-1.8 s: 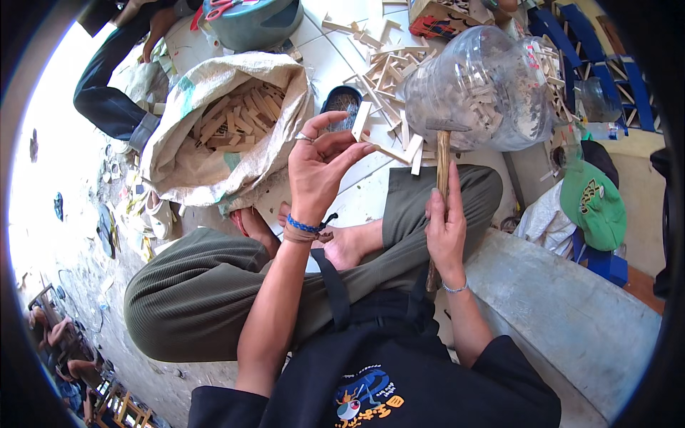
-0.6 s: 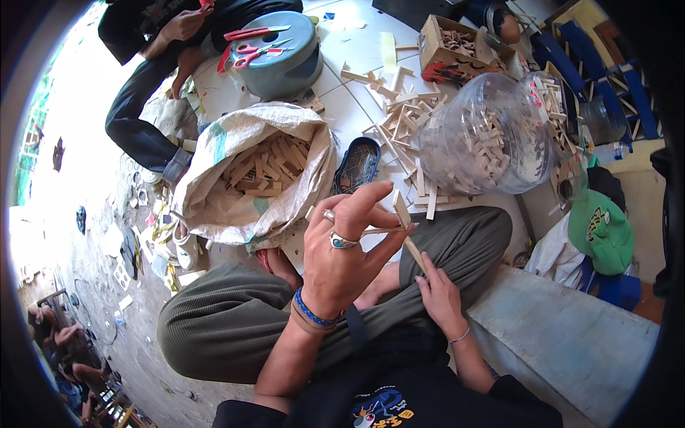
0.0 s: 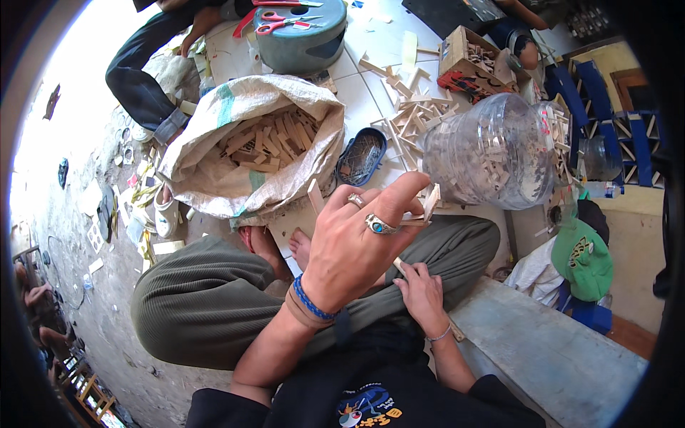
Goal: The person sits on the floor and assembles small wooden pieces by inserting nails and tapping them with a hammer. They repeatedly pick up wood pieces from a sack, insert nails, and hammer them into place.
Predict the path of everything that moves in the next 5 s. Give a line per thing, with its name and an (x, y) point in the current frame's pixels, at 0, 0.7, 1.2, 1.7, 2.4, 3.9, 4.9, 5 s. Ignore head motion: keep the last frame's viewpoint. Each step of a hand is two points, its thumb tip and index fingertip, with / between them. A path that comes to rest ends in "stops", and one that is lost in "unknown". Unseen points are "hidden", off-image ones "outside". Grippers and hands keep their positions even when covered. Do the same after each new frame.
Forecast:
hammer with wooden handle: (406, 271) (390, 263) stops
long wooden strip with nailed end block: (369, 210) (390, 221) (393, 229) (395, 233) (391, 230) (360, 183) (383, 211) (383, 212)
small wooden block with nail: (431, 200) (449, 219) (482, 244) (481, 255) (456, 241) (381, 205) (391, 202) (390, 200)
left hand: (417, 228)/(422, 179) (423, 243)/(446, 209) (424, 243)/(433, 222) (420, 253)/(408, 221) (402, 244)/(397, 217) (360, 185)/(356, 175) (381, 205)/(379, 193) (381, 206)/(379, 194)
right hand: (398, 282)/(405, 263) (434, 233)/(442, 206) (479, 255)/(472, 222) (488, 268)/(470, 245) (463, 248)/(442, 240) (374, 206)/(381, 199) (394, 198)/(397, 185) (393, 196)/(396, 183)

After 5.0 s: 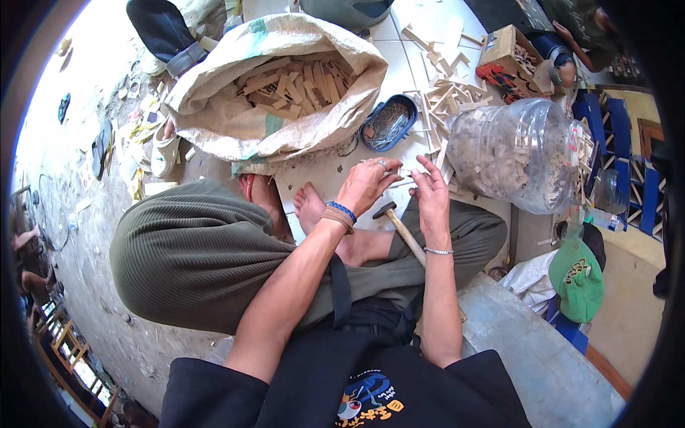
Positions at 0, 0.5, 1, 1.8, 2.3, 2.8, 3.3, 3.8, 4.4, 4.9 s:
right hand: (413, 170)/(418, 157) (409, 171)/(414, 157) (408, 172)/(414, 157) (405, 173)/(406, 165) stops

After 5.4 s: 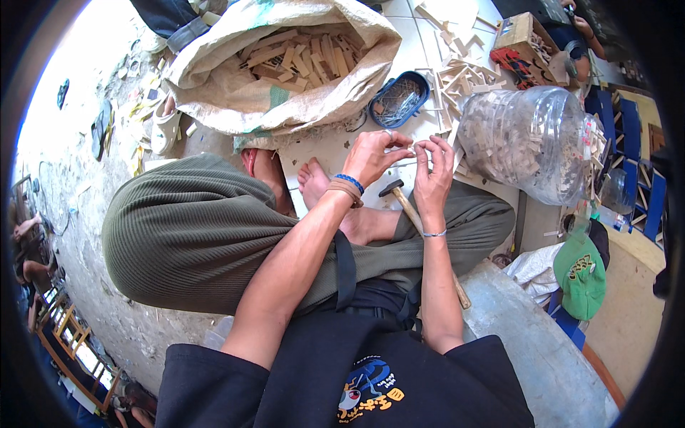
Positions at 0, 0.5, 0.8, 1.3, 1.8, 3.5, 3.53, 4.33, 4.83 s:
long wooden strip with nailed end block: (405, 163) (404, 162) (404, 162) (404, 162) (405, 161) (406, 163) (406, 162) (405, 161) (404, 147)
right hand: (419, 149)/(421, 146) (417, 147)/(419, 143) (417, 146)/(419, 143) (418, 145)/(419, 142) (418, 145)/(420, 141) (417, 143)/(421, 131) stops

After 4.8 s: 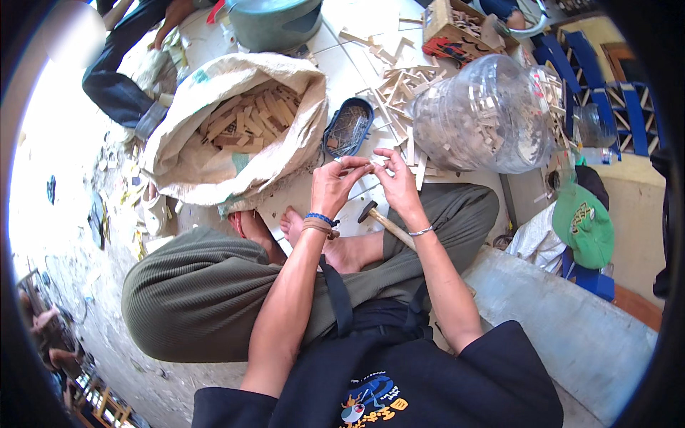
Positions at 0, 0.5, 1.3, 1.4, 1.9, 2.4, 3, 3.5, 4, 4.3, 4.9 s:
hammer with wooden handle: (400, 234) (400, 234) (413, 197) (402, 200) (394, 204) (395, 201) (399, 187) (399, 188) (400, 184) (411, 181) (407, 196)
long wooden strip with nailed end block: (366, 171) (362, 170) (360, 172) (358, 172) (360, 174) (358, 174) (364, 173) (367, 180) (372, 183) (379, 179) (373, 177)
right hand: (374, 165)/(376, 153) (375, 163)/(378, 157) (408, 206)/(414, 190) (399, 206)/(406, 186) (389, 209)/(396, 184) (390, 211)/(397, 184) (393, 198)/(401, 179) (379, 162)/(383, 174) (383, 160)/(388, 173) (402, 171)/(406, 161) (403, 200)/(407, 170)

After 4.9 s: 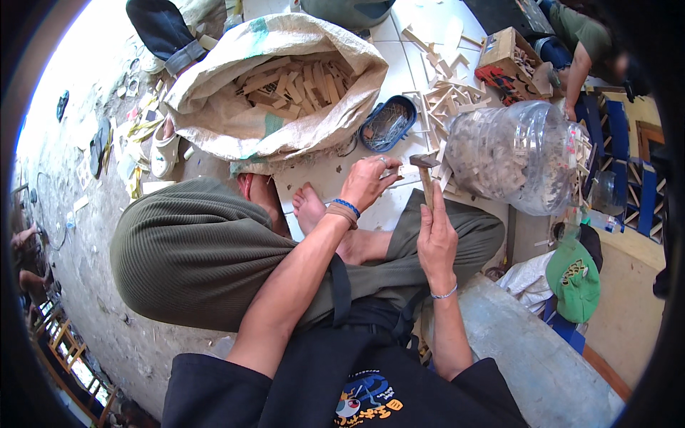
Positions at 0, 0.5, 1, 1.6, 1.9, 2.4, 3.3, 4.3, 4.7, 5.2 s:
hammer with wooden handle: (430, 205) (426, 205) (420, 208) (420, 209) (425, 208) (422, 210) (428, 210) (507, 212) (519, 220) (434, 268)
long wooden strip with nailed end block: (398, 178) (395, 176) (396, 179) (396, 179) (395, 179) (395, 179) (396, 180) (436, 201) (407, 194) (370, 154)
small wooden block with nail: (408, 170) (405, 170) (405, 173) (404, 173) (404, 171) (403, 173) (405, 172) (460, 203) (445, 179) (391, 112)
left hand: (399, 176)/(399, 163) (398, 176)/(396, 164) (397, 176)/(397, 163) (398, 175)/(397, 163) (398, 176)/(396, 163) (398, 176)/(396, 163) (398, 177)/(396, 163) (445, 220)/(454, 192) (429, 195)/(433, 165) (374, 112)/(376, 112)
right hand: (424, 208)/(437, 181) (419, 208)/(433, 180) (418, 210)/(429, 182) (418, 209)/(431, 182) (419, 208)/(431, 182) (417, 209)/(429, 181) (417, 208)/(428, 181) (459, 205)/(453, 186) (454, 204)/(458, 183) (412, 265)/(421, 257)

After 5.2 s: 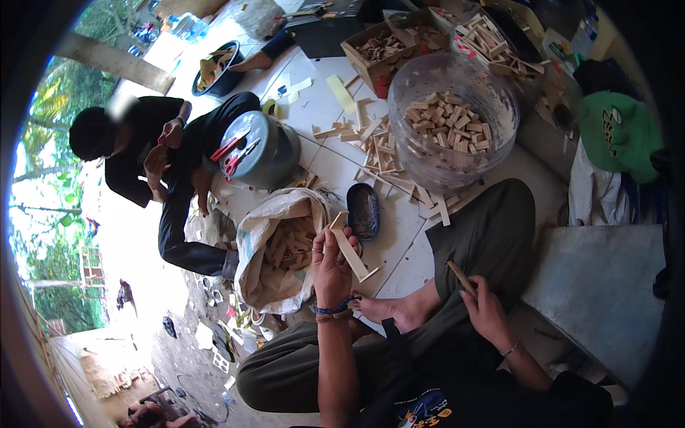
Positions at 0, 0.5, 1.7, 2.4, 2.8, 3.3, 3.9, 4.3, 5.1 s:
hammer with wooden handle: (469, 287) (484, 296) (377, 336) (377, 336) (377, 336) (377, 336) (377, 336) (377, 336) hidden
long wooden strip with nailed end block: (352, 255) (347, 138) hidden hidden hidden hidden hidden hidden hidden
flat wooden strip: hidden hidden hidden (291, 264) (302, 274) (296, 280) (310, 276) (312, 286) (260, 276)
flat wooden strip: hidden hidden hidden (306, 255) (303, 272) (299, 288) (306, 288) hidden hidden
left hand: (325, 234)/(330, 229) (323, 127)/(307, 133) (322, 270)/(310, 255) (297, 269)/(286, 256) (299, 285)/(285, 270) (283, 275)/(300, 269) (292, 276)/(303, 268) (296, 278)/(303, 273) (259, 276)/(271, 266)
right hand: (462, 292)/(470, 277) (479, 303)/(485, 290) (317, 242)/(308, 230) (312, 260)/(306, 251) (315, 276)/(309, 269) (305, 293)/(287, 279) (314, 289)/(298, 286) (312, 240)/(306, 233) (307, 241)/(309, 228)

